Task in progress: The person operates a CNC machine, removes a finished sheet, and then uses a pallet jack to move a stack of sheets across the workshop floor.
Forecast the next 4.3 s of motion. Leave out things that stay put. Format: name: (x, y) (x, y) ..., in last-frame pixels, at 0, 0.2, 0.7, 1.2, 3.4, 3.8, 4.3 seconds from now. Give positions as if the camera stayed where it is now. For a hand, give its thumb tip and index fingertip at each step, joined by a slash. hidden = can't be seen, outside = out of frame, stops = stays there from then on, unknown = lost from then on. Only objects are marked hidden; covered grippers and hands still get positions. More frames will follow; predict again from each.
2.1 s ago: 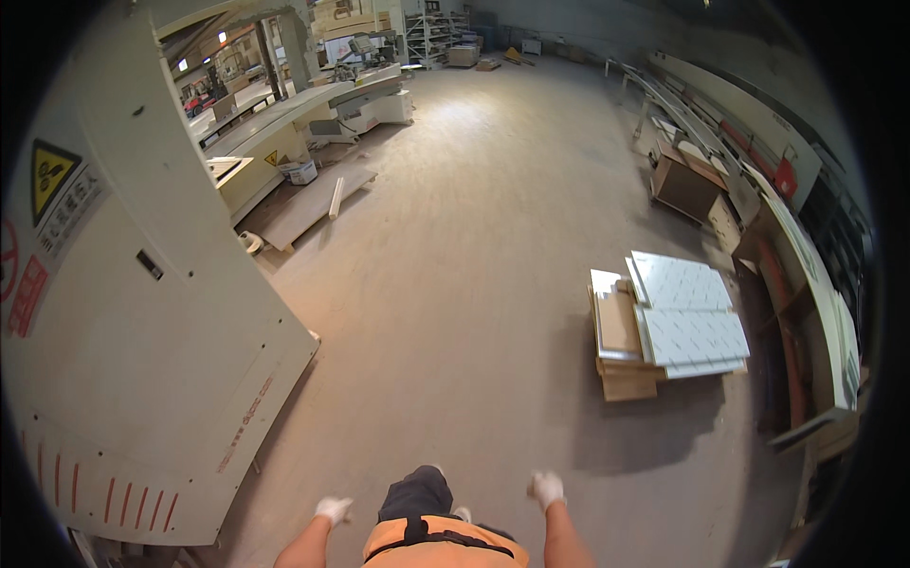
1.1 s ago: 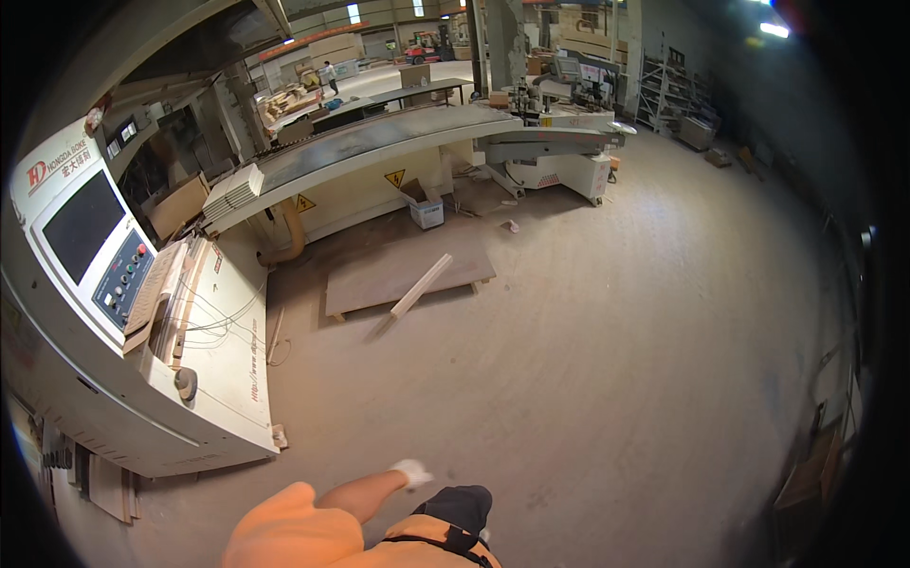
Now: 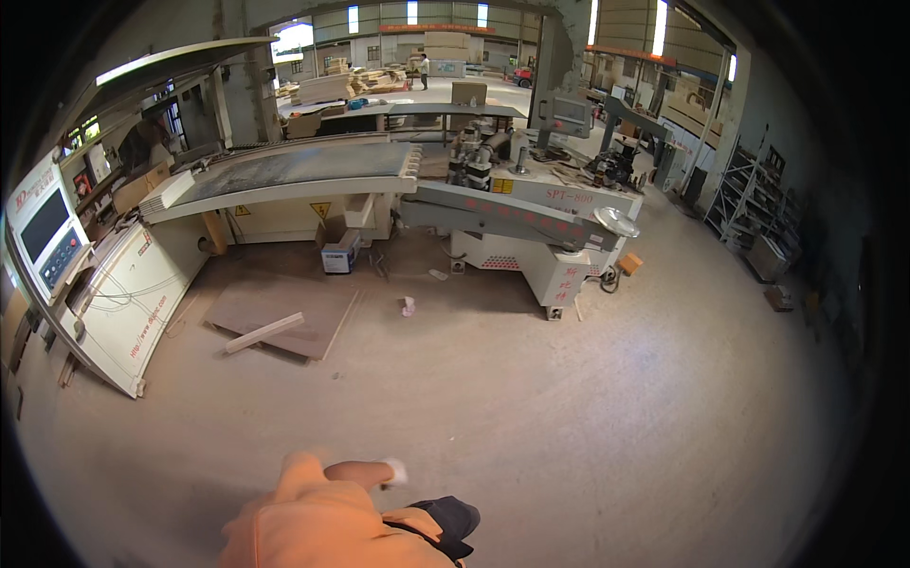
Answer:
left hand: (393, 485)/(389, 486) (437, 476)/(432, 476) (730, 392)/(721, 394) (694, 401)/(686, 405) (790, 321)/(788, 322) (814, 306)/(811, 307) (809, 315)/(808, 315)
right hand: outside (647, 525)/(641, 531) (674, 521)/(676, 524) (783, 404)/(776, 413) (819, 334)/(818, 335) (817, 359)/(817, 358) (826, 341)/(826, 342)

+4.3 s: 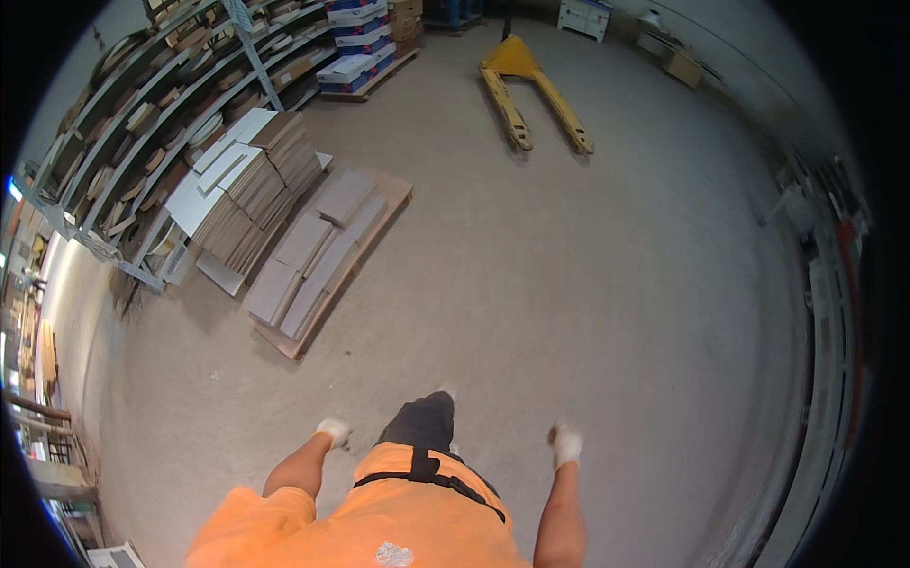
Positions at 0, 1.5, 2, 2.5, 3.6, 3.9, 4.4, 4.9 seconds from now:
yellow pallet jack: (513, 61) (513, 61) (513, 61) (513, 61) (513, 36) (505, 37) (508, 42) (510, 49)
left hand: (346, 447)/(348, 438) (579, 115)/(576, 117) (586, 54)/(583, 60) (539, 10)/(537, 16) outside outside outside outside
right hand: (555, 427)/(555, 434) (660, 149)/(659, 153) (645, 112)/(646, 116) (594, 36)/(595, 39) outside outside outside outside

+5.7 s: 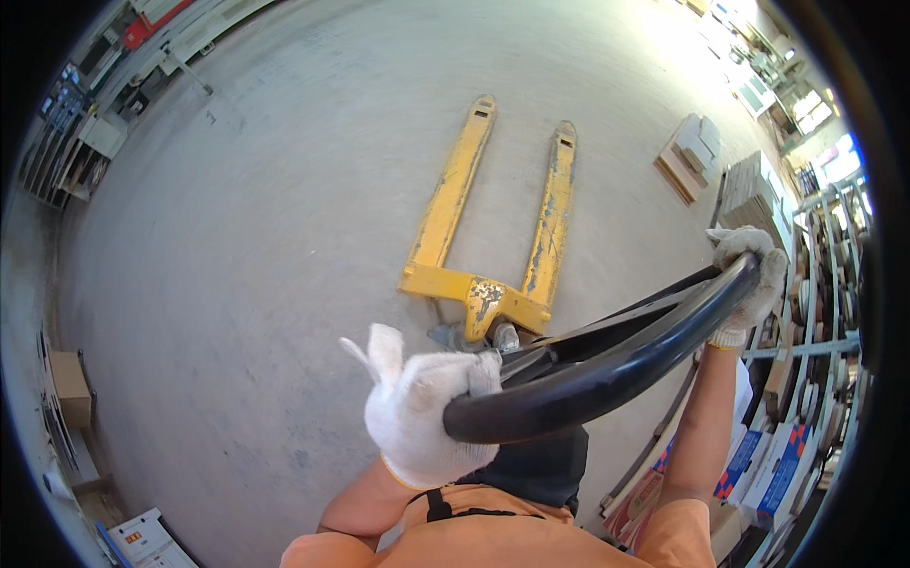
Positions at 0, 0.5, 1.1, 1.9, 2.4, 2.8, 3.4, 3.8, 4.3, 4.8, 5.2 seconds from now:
yellow pallet jack: (481, 298) (470, 303) (475, 283) (477, 202) (451, 237) (400, 286) (399, 324) (406, 346) (416, 382) (428, 474) outside
left hand: (494, 375)/(487, 381) (411, 402)/(408, 415) (312, 261)/(308, 256) (304, 123)/(298, 120) (297, 166)/(296, 175) (187, 240)/(196, 254) (206, 241)/(211, 247) (217, 253)/(221, 257) (238, 301)/(244, 304) outside outside
right hand: (783, 258)/(731, 251) (686, 346)/(646, 318) (560, 197)/(571, 199) (503, 88)/(524, 81) (503, 84)/(508, 101) (331, 202)/(370, 222) (328, 333)/(358, 333) (343, 441)/(367, 433) (367, 556)/(380, 542) outside unknown

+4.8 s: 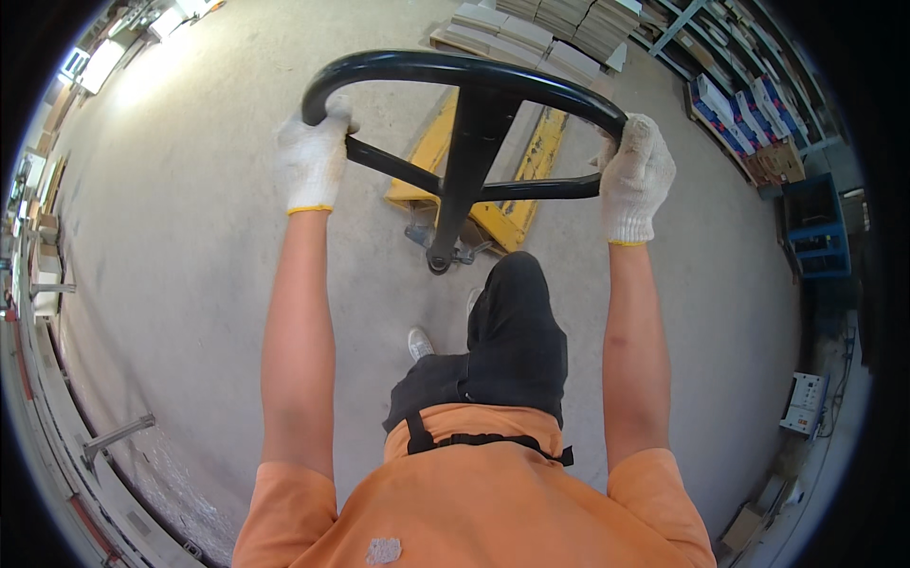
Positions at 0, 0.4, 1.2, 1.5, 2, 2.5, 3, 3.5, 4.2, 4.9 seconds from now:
yellow pallet jack: (462, 210) (686, 450) (621, 184) (660, 94) (622, 23) (577, 2) outside outside (472, 5) (435, 53)
left hand: (345, 109)/(347, 123) (612, 383)/(610, 369) (526, 36)/(515, 48) (562, 23)/(557, 25) (574, 20)/(572, 19) outside/(531, 4) outside outside outside (366, 117)/(360, 108)
right hand: (637, 123)/(612, 133) (793, 417)/(775, 406) (783, 131)/(748, 141) (770, 101)/(748, 111) (738, 66)/(723, 87) (689, 27)/(677, 52) (619, 16)/(634, 29) outside/(602, 13) (562, 12)/(565, 26) (468, 151)/(467, 152)

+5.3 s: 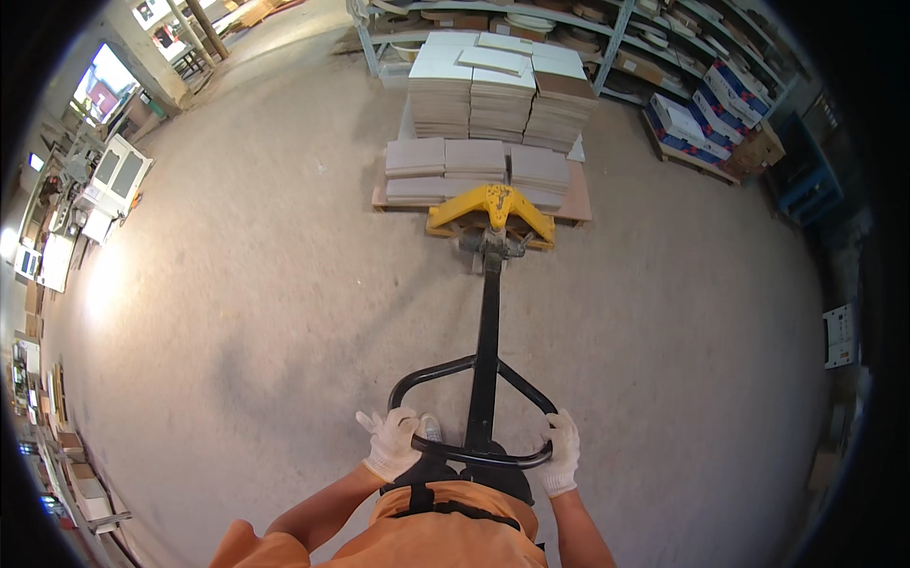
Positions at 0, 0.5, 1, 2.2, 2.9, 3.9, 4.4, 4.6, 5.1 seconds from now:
yellow pallet jack: (493, 207) (480, 203) (476, 204) (473, 217) (477, 218) (453, 243) (459, 233) (462, 230) (450, 249)
low wooden pallet stacked with grey panels: (479, 175) (464, 170) (458, 170) (456, 184) (461, 189) (435, 212) (443, 204) (446, 200) (433, 218)
left hand: (421, 424)/(417, 423) (420, 366)/(410, 369) (410, 325)/(404, 320) (402, 435)/(404, 425) (401, 436)/(400, 429) (390, 381)/(393, 369) (394, 433)/(397, 425) (395, 443)/(396, 432) (387, 366)/(392, 362)
right hand: (541, 435)/(548, 433) (531, 405)/(535, 401) (543, 371)/(542, 367) (481, 460)/(492, 455) (476, 463)/(487, 460) (505, 413)/(503, 406) (477, 455)/(483, 455) (470, 468)/(478, 464) (509, 395)/(509, 397)

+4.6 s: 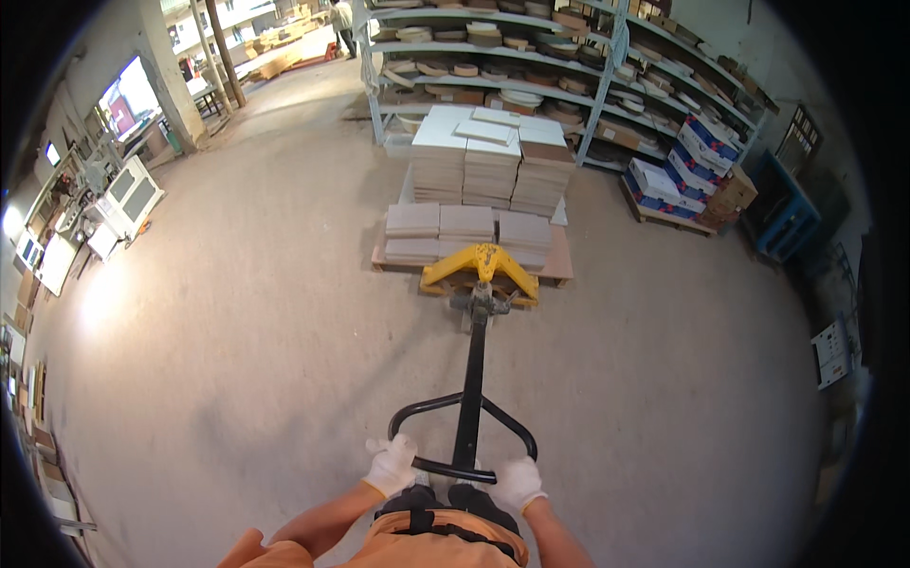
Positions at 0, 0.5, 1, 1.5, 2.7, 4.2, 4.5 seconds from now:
yellow pallet jack: (483, 263) (482, 268) (477, 271) (472, 272) (449, 289) (339, 311) (287, 312)
low wooden pallet stacked with grey panels: (471, 236) (470, 241) (463, 244) (459, 246) (436, 266) (317, 282) (270, 287)
left hand: (413, 465)/(414, 453) (416, 377)/(424, 370) (424, 386)/(431, 375) (427, 485)/(430, 476) (450, 446)/(447, 433) (252, 553)/(253, 562) (222, 539)/(224, 548)
right hand: (492, 482)/(499, 478) (533, 396)/(534, 398) (523, 402)/(522, 394) (498, 490)/(503, 487) (537, 440)/(537, 443) (392, 466)/(403, 467) (312, 384)/(318, 391)

